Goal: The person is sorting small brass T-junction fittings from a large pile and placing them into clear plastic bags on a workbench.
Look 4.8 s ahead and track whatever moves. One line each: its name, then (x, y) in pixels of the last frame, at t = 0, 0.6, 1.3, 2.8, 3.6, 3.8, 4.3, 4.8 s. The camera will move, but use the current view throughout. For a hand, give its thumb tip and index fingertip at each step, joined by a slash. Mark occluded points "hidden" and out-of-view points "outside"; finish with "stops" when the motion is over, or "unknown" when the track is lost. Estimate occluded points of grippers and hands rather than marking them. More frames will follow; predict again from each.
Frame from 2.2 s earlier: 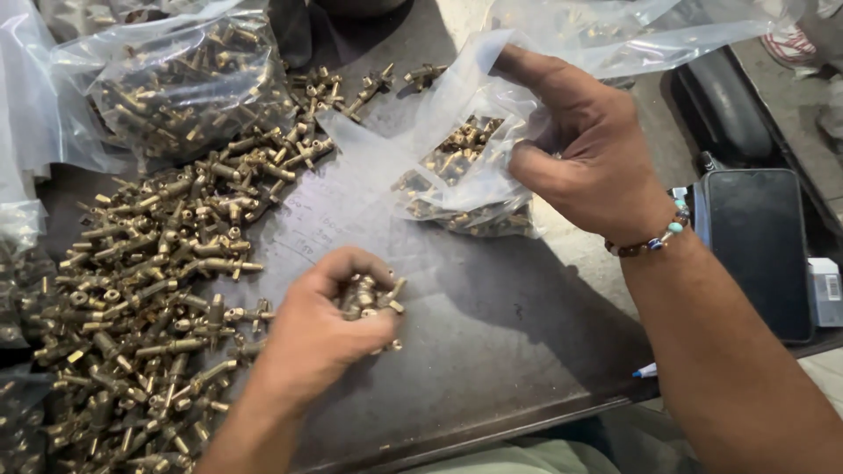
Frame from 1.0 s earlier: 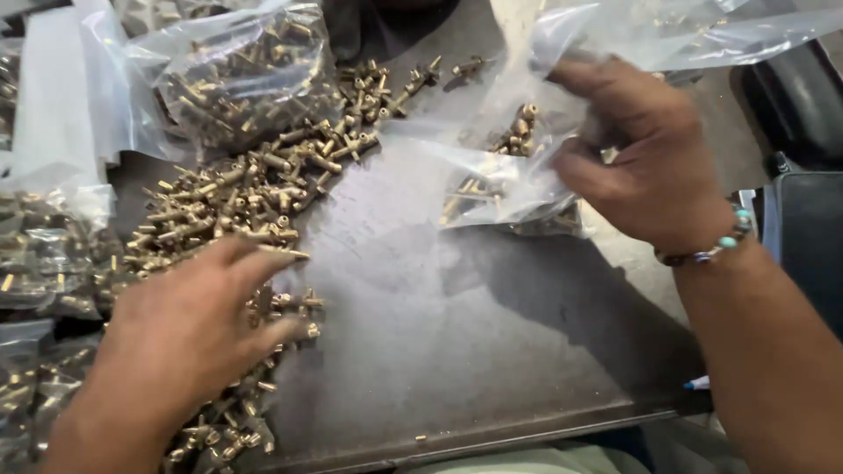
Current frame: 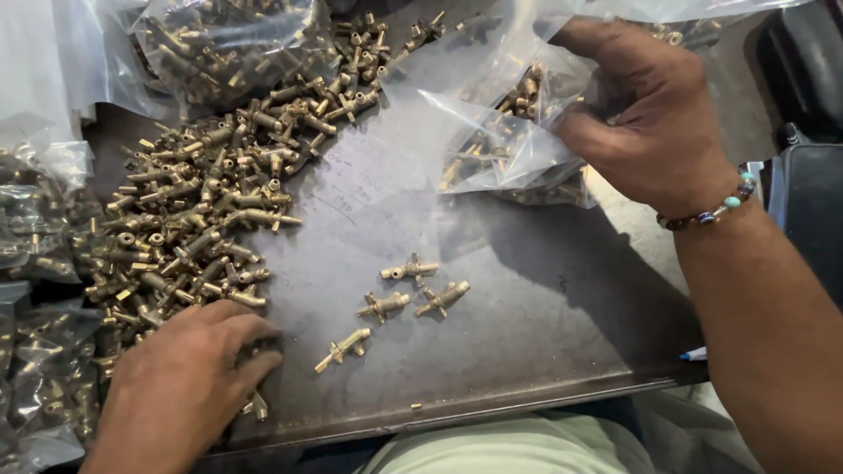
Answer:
handful of brass fittings: (395, 303) (383, 299) (454, 279) hidden hidden hidden hidden hidden
handful of brass fittings: hidden hidden hidden (336, 221) (399, 250) (405, 248) (430, 241) (459, 261)
left hand: (274, 361)/(266, 329) (367, 344)/(350, 291) (472, 297)/(477, 237) (332, 261)/(337, 163) (376, 300)/(374, 234) (384, 298)/(390, 207) (477, 291)/(439, 190) (478, 268)/(472, 236)
right hand: (563, 112)/(557, 39) (569, 111)/(555, 39) (591, 105)/outside (583, 100)/outside (574, 100)/outside (575, 98)/outside (582, 102)/outside (585, 101)/outside

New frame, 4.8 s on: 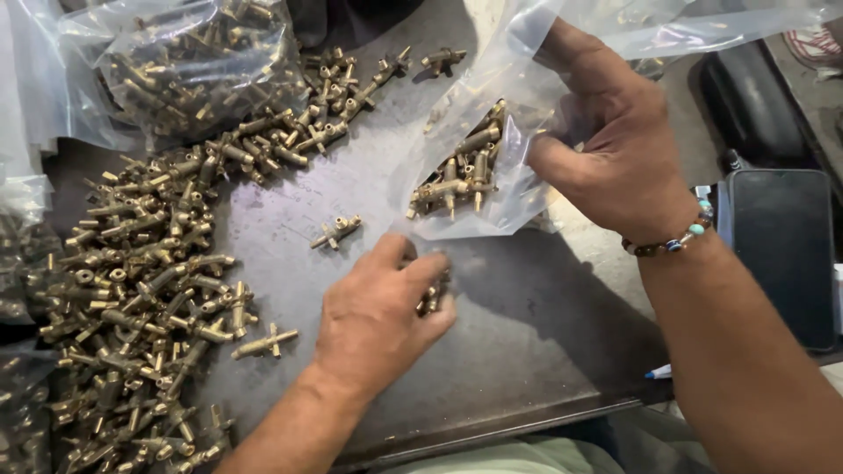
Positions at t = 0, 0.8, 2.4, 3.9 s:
clear plastic bag of brass fittings: (474, 165) (504, 161) (611, 142) (553, 115)
handful of brass fittings: (427, 290) (488, 140) hidden hidden
left hand: (445, 296)/(438, 265) (524, 132)/(499, 83) outside unknown
right hand: (536, 139)/(532, 29) (533, 142)/(542, 24) (622, 126)/(661, 41) (354, 285)/(310, 260)

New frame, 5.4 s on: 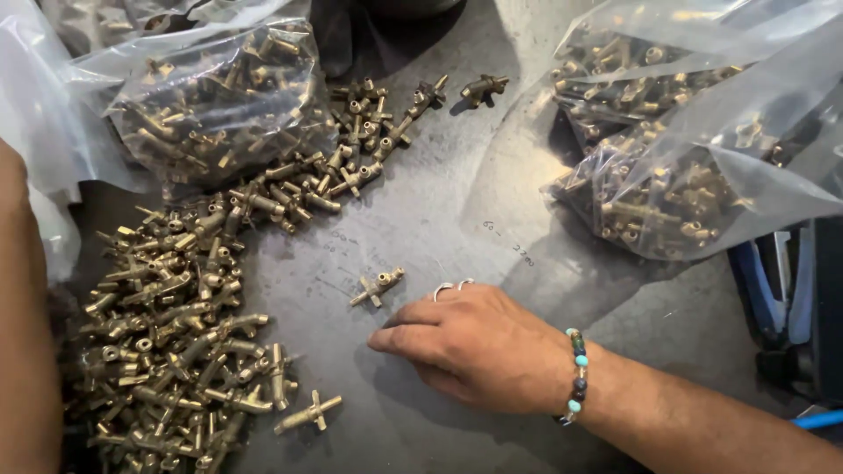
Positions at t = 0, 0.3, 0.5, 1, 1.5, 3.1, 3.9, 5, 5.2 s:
empty clear plastic bag: hidden (60, 142) (178, 156) (299, 189) (401, 250) (721, 285) (478, 259) (511, 273) (507, 277)
right hand: (425, 372)/(378, 343) (411, 346)/(369, 292) (422, 269)/(432, 180) (413, 263)/(375, 274) (495, 287)/(397, 215) unknown

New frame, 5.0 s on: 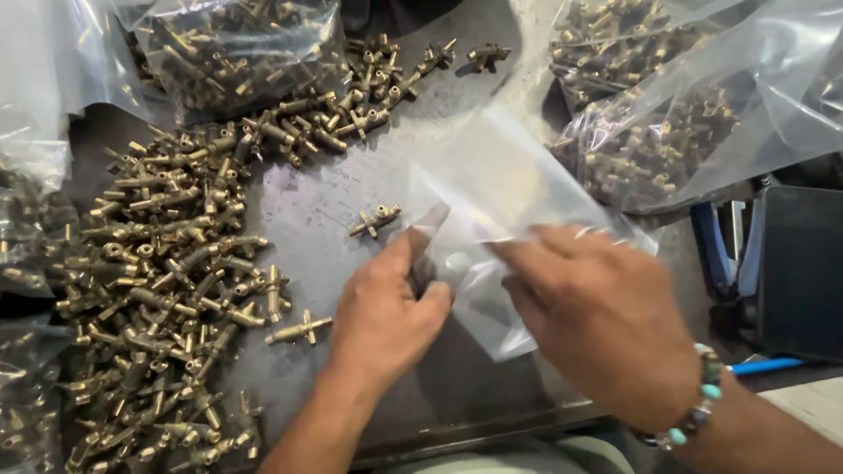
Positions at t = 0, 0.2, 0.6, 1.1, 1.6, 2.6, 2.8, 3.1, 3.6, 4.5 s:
empty clear plastic bag: (514, 224) (508, 230) (588, 291) (550, 166) (547, 174) (550, 172) (552, 174) (552, 174) (553, 177) (554, 166)
brass T-junction fitting: (299, 329) (299, 329) (299, 329) (299, 329) (299, 329) (426, 351) (443, 361) stops
brass T-junction fitting: hidden hidden hidden hidden hidden (414, 295) (416, 296) (437, 286) (454, 263) (423, 252)
brass T-junction fitting: hidden hidden hidden hidden hidden (382, 266) (384, 264) (382, 265) (402, 299) (428, 286)
brass T-junction fitting: hidden hidden hidden hidden hidden (372, 352) (396, 362) (409, 372) stops
brass T-junction fitting: hidden hidden hidden hidden hidden hidden (380, 328) (406, 333) stops
left hand: (446, 277)/(443, 201) (450, 271)/(440, 222) (453, 208)/(493, 210) (421, 251)/(424, 198) (319, 350)/(295, 261) (350, 347)/(354, 293) (377, 341)/(378, 299) (375, 301)/(377, 249) (378, 326)/(387, 288) (434, 274)/(426, 241)
right hand: (509, 288)/(493, 238) (500, 292)/(466, 227) (464, 404)/(427, 376) (505, 232)/(483, 154) (511, 215)/(500, 142) (510, 213)/(494, 150) (511, 214)/(494, 151) (510, 215)/(494, 151) (512, 214)/(498, 147) (520, 202)/(517, 121)

